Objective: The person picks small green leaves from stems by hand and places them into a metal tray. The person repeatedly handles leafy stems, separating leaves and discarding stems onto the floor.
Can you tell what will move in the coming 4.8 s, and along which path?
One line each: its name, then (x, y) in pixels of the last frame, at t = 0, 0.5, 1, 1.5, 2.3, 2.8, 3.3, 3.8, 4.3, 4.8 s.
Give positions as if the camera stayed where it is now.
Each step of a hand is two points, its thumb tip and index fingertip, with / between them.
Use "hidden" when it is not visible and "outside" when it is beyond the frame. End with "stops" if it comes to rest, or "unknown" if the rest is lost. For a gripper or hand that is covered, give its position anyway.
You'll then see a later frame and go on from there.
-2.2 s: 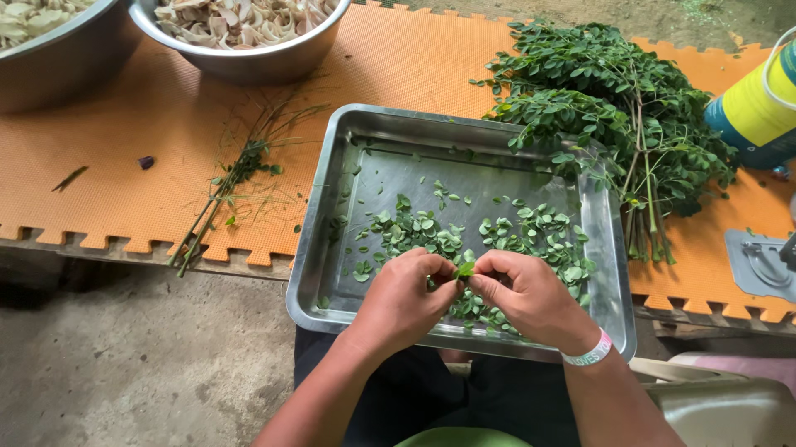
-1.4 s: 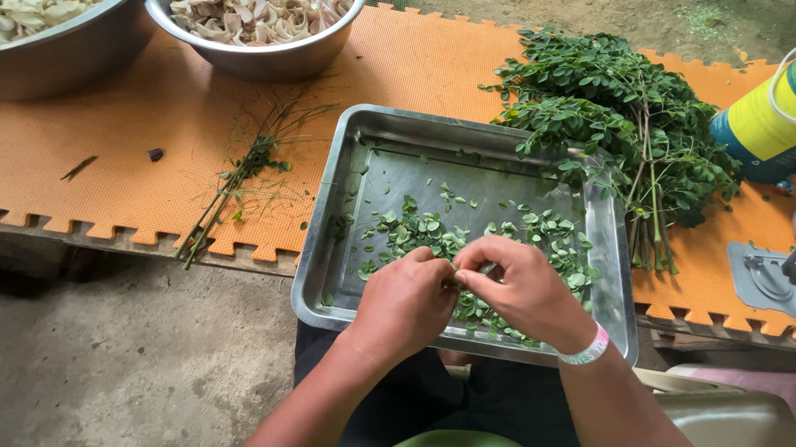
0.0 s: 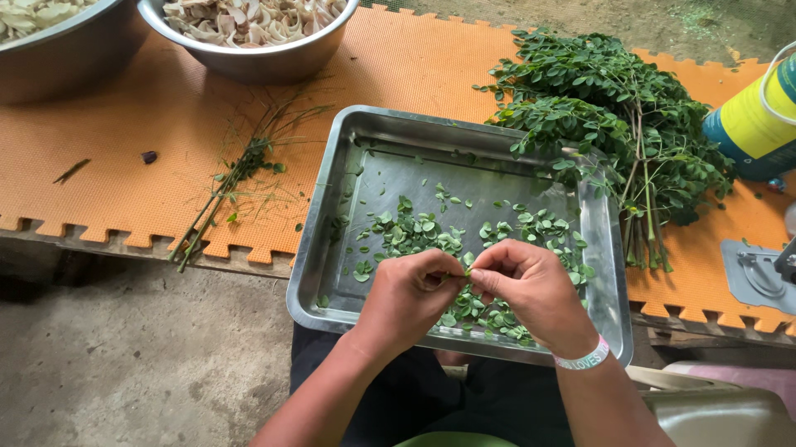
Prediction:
small green leaf sprig: (466, 274) (487, 266) (482, 266) (476, 262) hidden hidden hidden hidden hidden hidden
small green leaf sprig: hidden hidden hidden hidden hidden hidden hidden hidden (534, 233) (494, 259)
left hand: (463, 280)/(462, 273) (455, 283)/(451, 276) (471, 269)/(469, 261) (470, 264)/(458, 267) (362, 235)/(357, 239) (464, 287)/(461, 265) (464, 279)/(459, 269) (446, 264)/(439, 264) (346, 225)/(332, 208) (491, 267)/(484, 247)
right hand: (476, 275)/(474, 272) (499, 267)/(497, 264) (494, 270)/(494, 264) (487, 267)/(487, 260) (478, 291)/(486, 289) (471, 296)/(474, 294) (482, 297)/(487, 295) (539, 269)/(538, 261) (540, 229)/(544, 227) (501, 273)/(506, 264)

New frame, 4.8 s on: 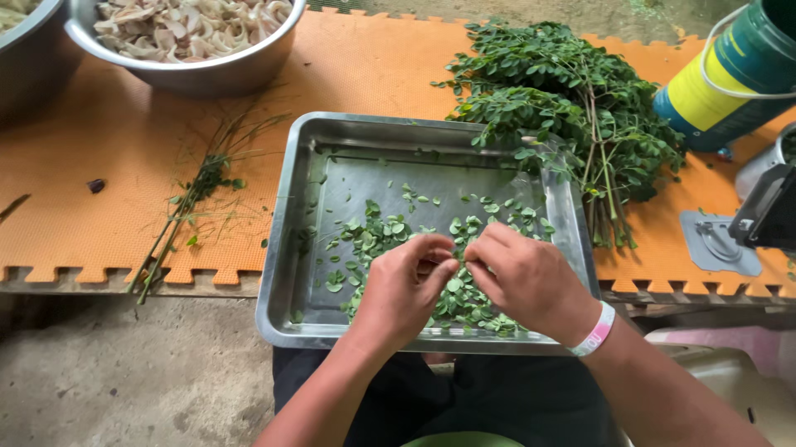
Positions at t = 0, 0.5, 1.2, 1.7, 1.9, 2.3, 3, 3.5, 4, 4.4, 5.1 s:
small green leaf sprig: hidden hidden hidden hidden hidden hidden hidden (469, 248) (426, 258) (436, 256) (419, 262)
left hand: (458, 263)/(449, 244) (436, 258)/(439, 256) (455, 267)/(450, 237) (442, 258)/(434, 230) (432, 254)/(425, 230) (457, 270)/(455, 266) (429, 269)/(430, 262) (291, 209)/(265, 170) (419, 267)/(412, 233) (433, 272)/(432, 262) (422, 270)/(427, 257)
right hand: (469, 268)/(472, 258) (481, 258)/(456, 252) (465, 268)/(461, 266) (475, 266)/(474, 264) (485, 267)/(481, 264) (483, 271)/(481, 267) (523, 273)/(533, 257) (475, 254)/(473, 251) (433, 266)/(433, 253) (442, 265)/(444, 251) (457, 263)/(452, 256)

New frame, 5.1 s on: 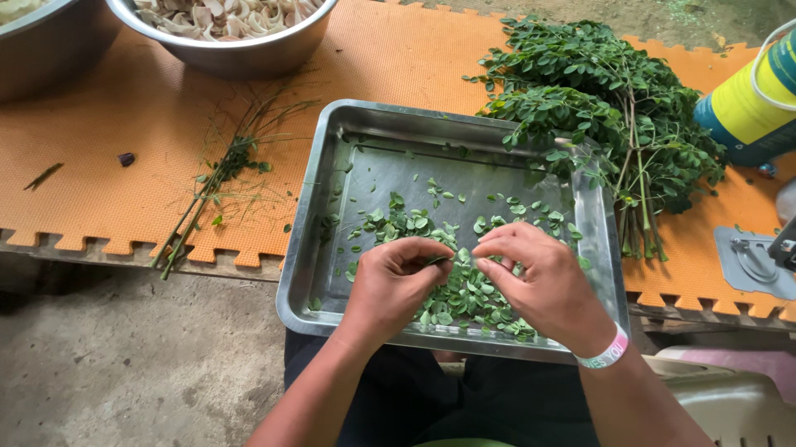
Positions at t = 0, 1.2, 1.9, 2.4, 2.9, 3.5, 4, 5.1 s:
small green leaf sprig: (442, 260) (467, 267) hidden hidden hidden hidden hidden hidden
small green leaf sprig: hidden hidden (501, 218) (451, 266) (453, 278) hidden hidden hidden
left hand: (445, 267)/(450, 254) (465, 275)/(460, 268) (317, 216)/(311, 191) (437, 268)/(424, 220) (447, 278)/(435, 224) (407, 266)/(395, 217) (404, 293)/(395, 281) (438, 274)/(431, 265)
right hand: (481, 263)/(476, 255) (478, 274)/(481, 277) (511, 218)/(516, 217) (459, 271)/(457, 275) (460, 280)/(456, 276) (451, 242)/(458, 247) (352, 177)/(357, 153) (442, 266)/(438, 273)

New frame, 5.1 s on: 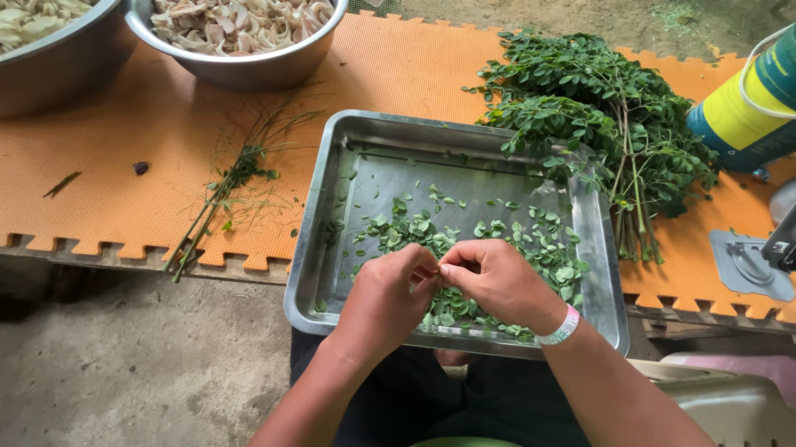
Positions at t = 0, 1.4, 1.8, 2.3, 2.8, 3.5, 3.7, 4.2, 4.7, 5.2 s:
small green leaf sprig: (438, 272) (419, 261) (412, 267) (421, 276) (427, 280) hidden hidden hidden hidden hidden
left hand: (440, 277)/(433, 267) (424, 267)/(405, 236) (412, 286)/(409, 264) (414, 286)/(411, 282) (412, 285)/(412, 283) (399, 300)/(390, 298) (400, 299)/(391, 282) (362, 226)/(344, 183) (435, 287)/(425, 240) (451, 291)/(450, 261)
right hand: (444, 269)/(440, 276) (426, 264)/(425, 261) (445, 254)/(447, 253) (430, 285)/(422, 265) (448, 274)/(442, 263) (379, 237)/(402, 238) (316, 177)/(323, 166) (557, 208)/(553, 202) (546, 287)/(545, 271) (524, 280)/(524, 268)

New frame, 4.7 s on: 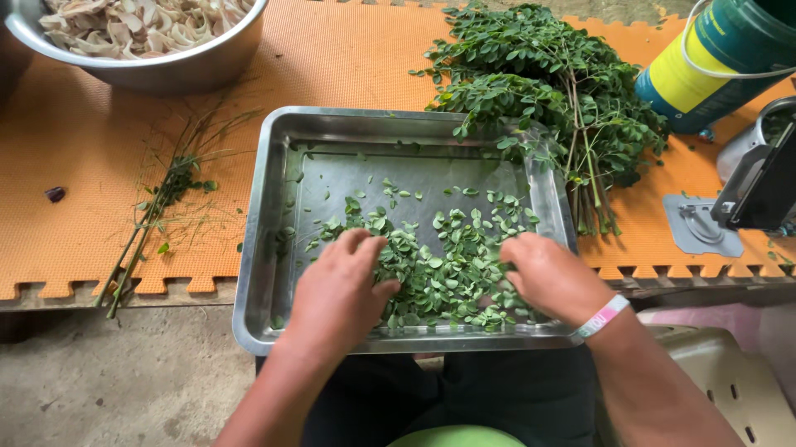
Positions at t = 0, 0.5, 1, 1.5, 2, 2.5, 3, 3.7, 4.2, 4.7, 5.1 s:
small green leaf sprig: hidden hidden (468, 260) (440, 277) (429, 280) hidden hidden hidden hidden hidden hidden
small green leaf sprig: hidden hidden hidden hidden hidden hidden hidden hidden (457, 261) (434, 273) hidden
left hand: (394, 289)/(379, 241) (410, 292)/(406, 260) (444, 288)/(432, 250) (439, 292)/(426, 242) (415, 291)/(402, 231) (383, 289)/(376, 266) (357, 306)/(356, 297) (401, 295)/(403, 292) (442, 272)/(426, 247) (428, 285)/(422, 260) (387, 286)/(377, 273)
right hand: (507, 273)/(506, 258) (484, 272)/(483, 259) (478, 258)/(470, 261) (455, 285)/(446, 274) (447, 276)/(439, 262) (402, 234)/(421, 240) (315, 175)/(316, 169) (520, 201)/(520, 196) (472, 263)/(471, 255) (451, 276)/(453, 270) (397, 254)/(402, 251)

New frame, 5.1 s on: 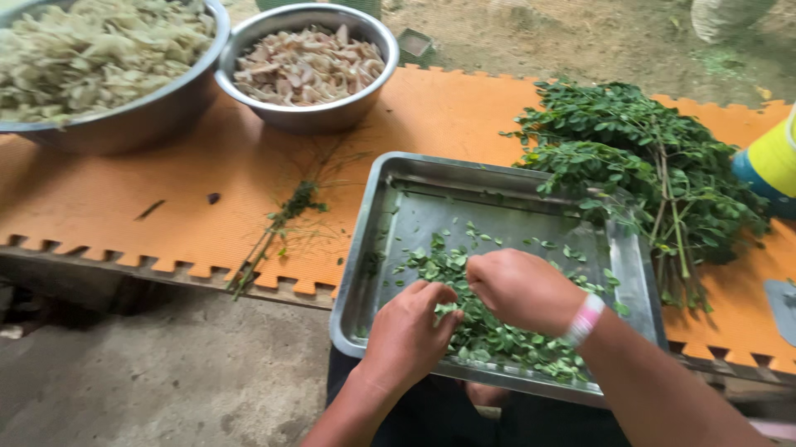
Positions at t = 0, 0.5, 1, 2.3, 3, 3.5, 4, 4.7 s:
small green leaf sprig: hidden hidden (534, 315) (517, 296) (520, 308) (538, 307) hidden hidden
left hand: (459, 314)/(450, 301) (468, 331)/(459, 311) (512, 331)/(510, 290) (508, 290)/(511, 272) (510, 316)/(505, 310) (508, 306)/(504, 281) (484, 297)/(483, 294) (523, 331)/(519, 293)
right hand: (470, 287)/(475, 285) (474, 266)/(483, 251) (545, 323)/(543, 313) (526, 302)/(522, 305) (528, 307)/(527, 314) (545, 306)/(541, 314) (543, 318)/(549, 315) (544, 329)/(542, 326)

